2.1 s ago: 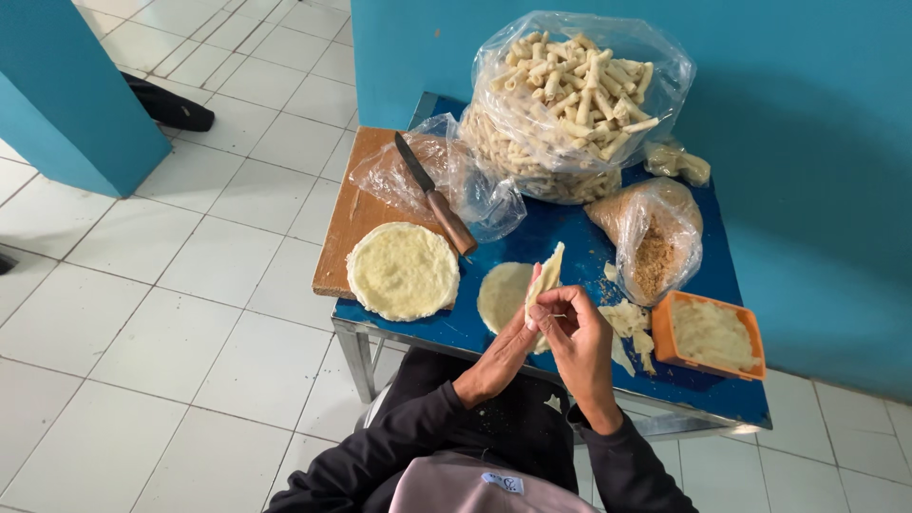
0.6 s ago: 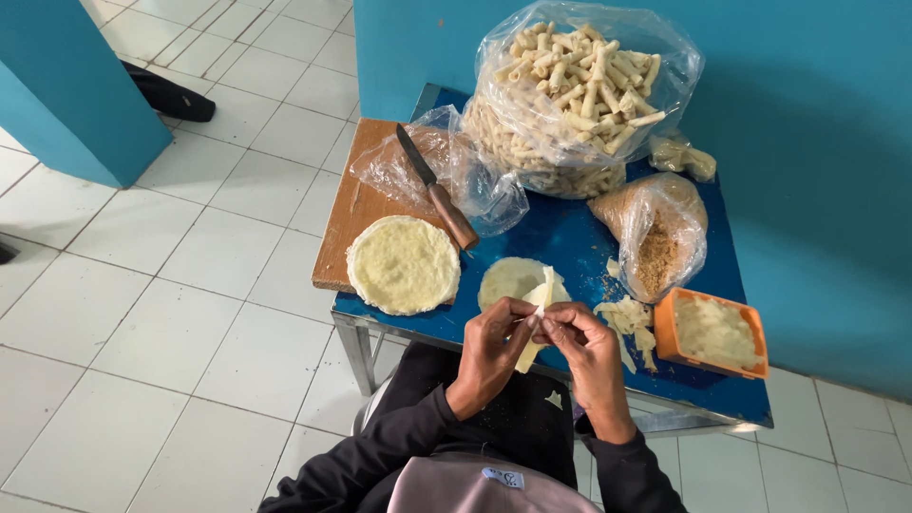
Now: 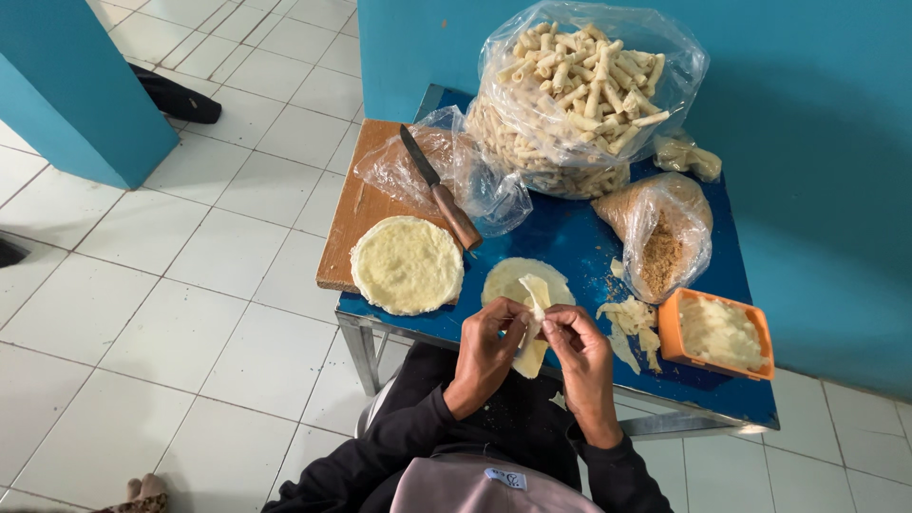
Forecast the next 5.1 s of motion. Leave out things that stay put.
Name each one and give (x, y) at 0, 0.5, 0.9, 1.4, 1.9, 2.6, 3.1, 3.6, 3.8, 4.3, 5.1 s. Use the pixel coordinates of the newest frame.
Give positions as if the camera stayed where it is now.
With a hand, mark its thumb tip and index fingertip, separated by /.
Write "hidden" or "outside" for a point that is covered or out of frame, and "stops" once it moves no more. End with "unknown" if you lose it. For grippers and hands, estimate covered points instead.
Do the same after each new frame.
torn thin pastry wrapper: (533, 323) (541, 322) (539, 329) (538, 324) (544, 321) (542, 340) (542, 330) (553, 331) (559, 352) (518, 396) (535, 384)
thin round pastry wrapper: hidden hidden hidden hidden hidden hidden hidden hidden hidden (538, 393) (557, 381)
left hand: (528, 316)/(526, 317) (534, 330)/(530, 325) (539, 322)/(531, 325) (535, 313)/(516, 320) (526, 312)/(515, 292) (537, 306)/(537, 298) (536, 304)/(528, 300) (546, 306)/(532, 299) (541, 335)/(525, 328) (526, 384)/(505, 366) (523, 356)/(517, 346)
right hand: (547, 325)/(543, 322) (550, 325)/(551, 319) (548, 330)/(546, 326) (559, 335)/(562, 330) (564, 312)/(568, 318) (560, 315)/(550, 296) (561, 308)/(558, 312) (569, 321)/(560, 305) (542, 338)/(552, 324) (543, 384)/(537, 379) (574, 363)/(560, 366)

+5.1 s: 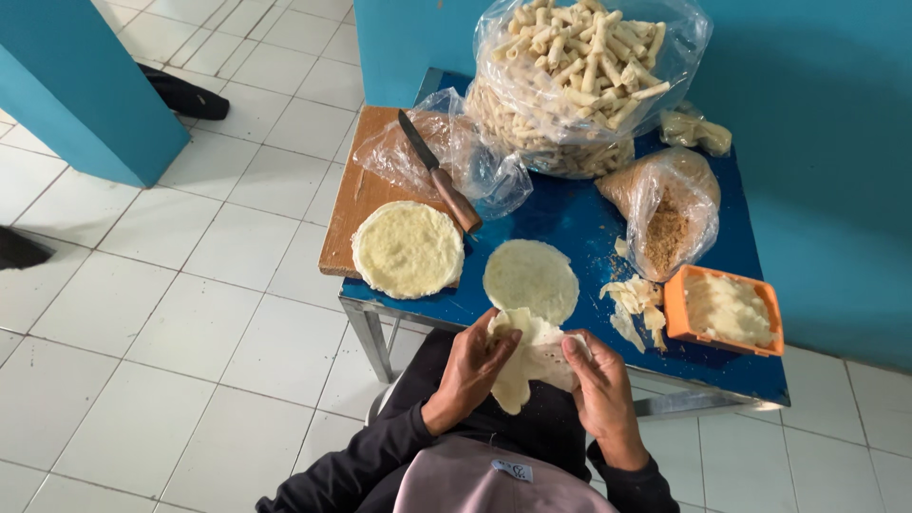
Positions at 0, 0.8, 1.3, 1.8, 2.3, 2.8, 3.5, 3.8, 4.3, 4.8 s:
stack of round pastry wrappers: (408, 249) (408, 249) (408, 249) (408, 249) (408, 249) (408, 249) (424, 248) (461, 266) (504, 296) (515, 299)
torn thin pastry wrapper: (516, 356) (375, 287) (406, 266) (492, 242) (547, 278) (550, 261) stops
thin round pastry wrapper: (553, 359) (638, 320) (531, 286) (537, 288) hidden hidden hidden hidden hidden hidden
left hand: (517, 335)/(512, 325) (355, 274)/(364, 270) (374, 267)/(386, 247) (470, 254)/(491, 251) (517, 262)/(522, 248) (398, 245)/(371, 224) (395, 227)/(385, 221) (463, 286)/(454, 268) (505, 298)/(502, 305) (516, 300)/(519, 306)
right hand: (571, 342)/(558, 345) (684, 314)/(674, 298) (536, 314)/(523, 293) (565, 287)/(553, 274) (569, 274)/(569, 264) (559, 260)/(575, 267) (448, 252)/(440, 236) (463, 273)/(470, 257) (519, 321)/(528, 301) (538, 314)/(532, 313)

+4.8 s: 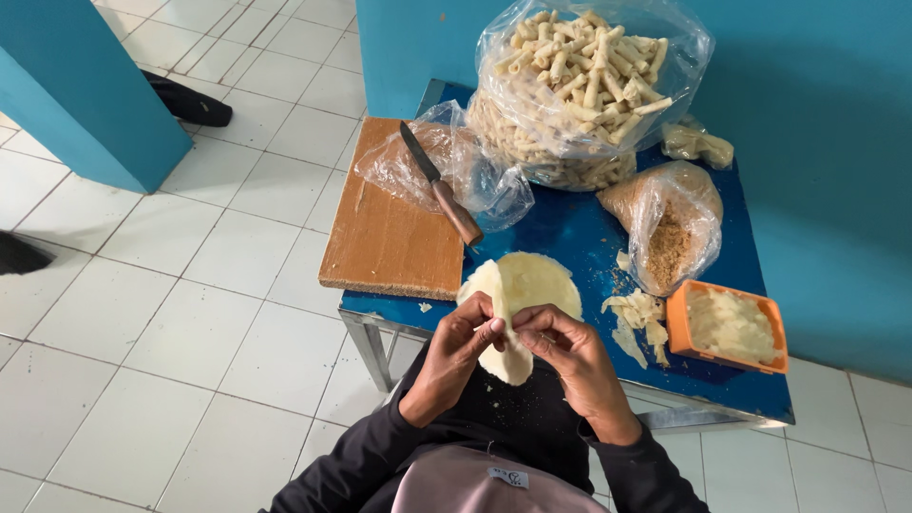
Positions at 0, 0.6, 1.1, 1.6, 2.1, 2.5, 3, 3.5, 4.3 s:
stack of round pastry wrappers: (497, 322) (487, 334) (487, 352) (481, 351) (370, 303) (396, 294) (469, 299) (495, 331) (501, 335)
thin round pastry wrapper: hidden (519, 338) (511, 365) (512, 359) (621, 294) (527, 300) (528, 292) stops
left hand: (500, 323)/(503, 328) (489, 331)/(477, 326) (488, 339)/(498, 314) (463, 308)/(485, 305) (356, 270)/(380, 247) (384, 284)/(404, 263) (478, 305)/(472, 305) (487, 316)/(488, 321) (512, 349)/(502, 333)
right hand: (524, 337)/(518, 335) (543, 324)/(532, 328) (513, 333)/(509, 312) (554, 344)/(534, 335) (634, 291)/(630, 275) (532, 336)/(515, 308) (491, 335)/(503, 318) (523, 333)/(517, 334) (530, 339)/(521, 340)

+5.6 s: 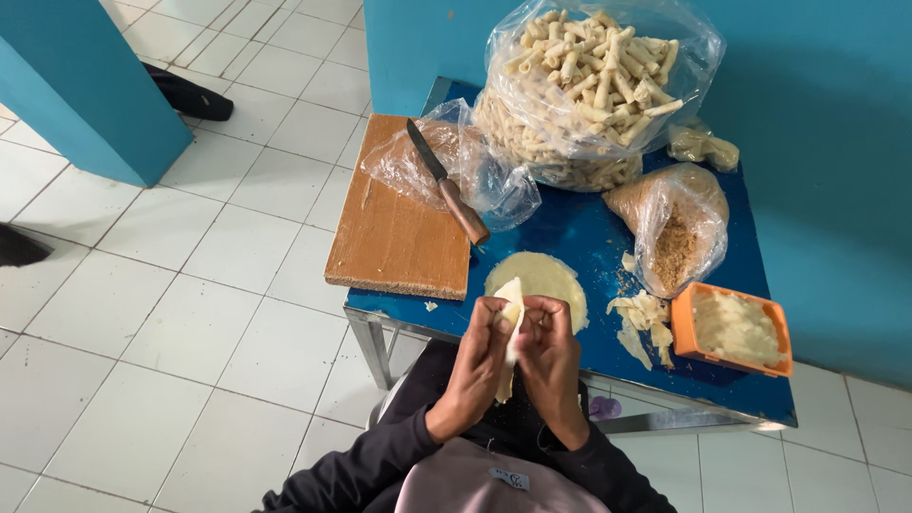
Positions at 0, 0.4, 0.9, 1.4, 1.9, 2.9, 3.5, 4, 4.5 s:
stack of round pastry wrappers: (510, 331) (515, 350) (453, 268) (425, 258) stops
thin round pastry wrapper: hidden hidden (565, 294) (581, 302) (573, 326) (554, 335) (544, 315) (540, 329) (544, 312)
left hand: (507, 319)/(511, 310) (511, 329)/(507, 322) (403, 248)/(405, 246) (493, 268)/(491, 237) (554, 309)/(556, 310) (548, 314)/(546, 317) (537, 317)/(529, 309) (532, 312)/(530, 301) (530, 299)/(519, 301)
right hand: (520, 332)/(525, 301) (544, 321)/(541, 325) (632, 303)/(624, 293) (645, 278)/(633, 272) (619, 280)/(608, 273) (567, 317)/(569, 315) (576, 312)/(564, 308) (556, 313)/(554, 314) (580, 313)/(565, 298)

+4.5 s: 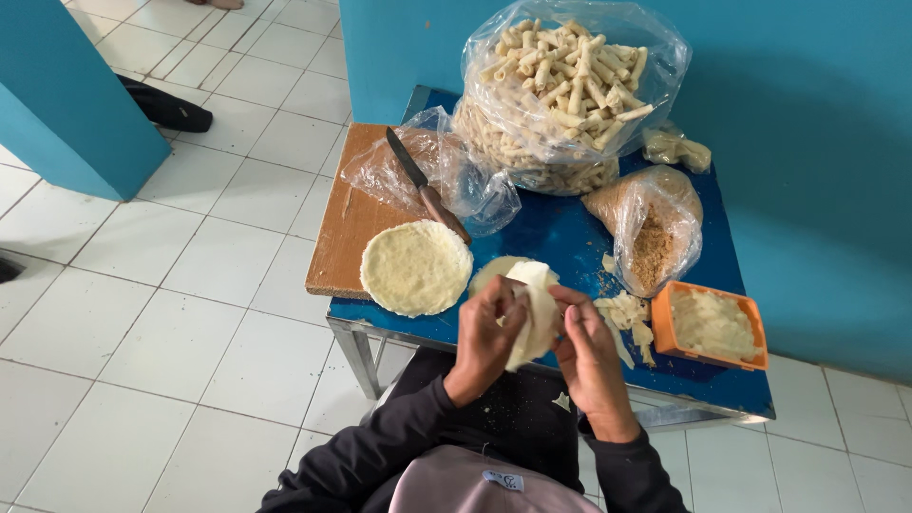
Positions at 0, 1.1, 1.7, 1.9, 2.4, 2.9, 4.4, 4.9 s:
stack of round pastry wrappers: (415, 268) (415, 268) (415, 268) (415, 268) (415, 268) (415, 268) (525, 333) (527, 348)
thin round pastry wrapper: (537, 313) (619, 301) (522, 303) (526, 304) (540, 336) hidden hidden hidden
thin round pastry wrapper: (523, 313) (399, 289) (443, 314) (493, 288) (535, 303) (537, 297) (558, 324) (558, 324)
left hand: (524, 301)/(514, 304) (392, 259)/(401, 250) (443, 283)/(434, 285) (470, 281)/(467, 276) (559, 268)/(551, 255) (507, 323)/(516, 314) (531, 326)/(514, 316) (519, 327)/(523, 327)
right hand: (573, 313)/(557, 298) (612, 282)/(606, 279) (540, 267)/(544, 267) (540, 270)/(545, 271) (545, 276)/(544, 264) (549, 323)/(543, 313) (541, 324)/(536, 316) (547, 327)/(535, 321)

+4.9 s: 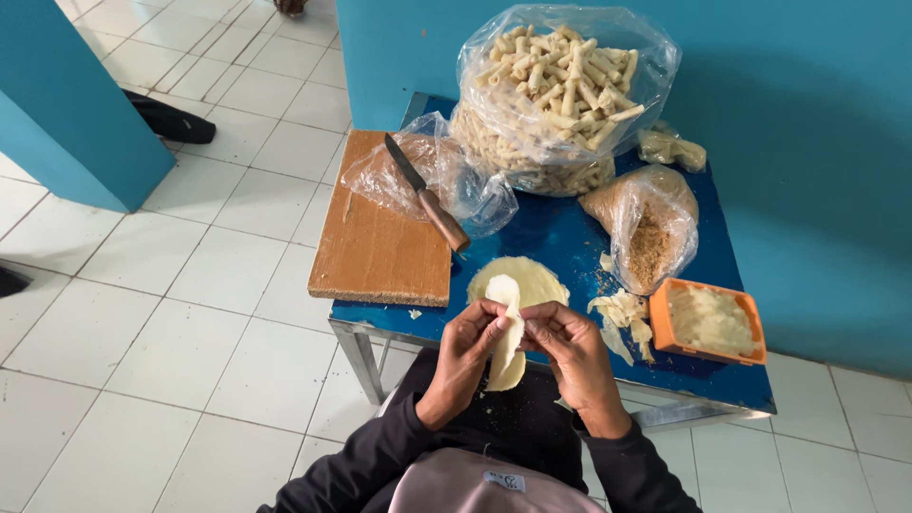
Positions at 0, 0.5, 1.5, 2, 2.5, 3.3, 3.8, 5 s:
stack of round pastry wrappers: (506, 332) (528, 340) (528, 366) (523, 370) (520, 374) (532, 376) stops
left hand: (506, 319)/(510, 320) (534, 362)/(521, 351) (526, 362)/(520, 364) (527, 363)/(521, 364) (526, 379)/(519, 377) (539, 369)/(528, 372) (536, 380)/(532, 361) (533, 357)/(517, 329)
right hand: (534, 320)/(523, 315) (546, 328)/(540, 334) (545, 361)/(541, 365) (547, 366)/(539, 371) (542, 372)/(540, 377) (565, 366)/(561, 367) (542, 365)/(546, 351) (542, 355)/(545, 353)

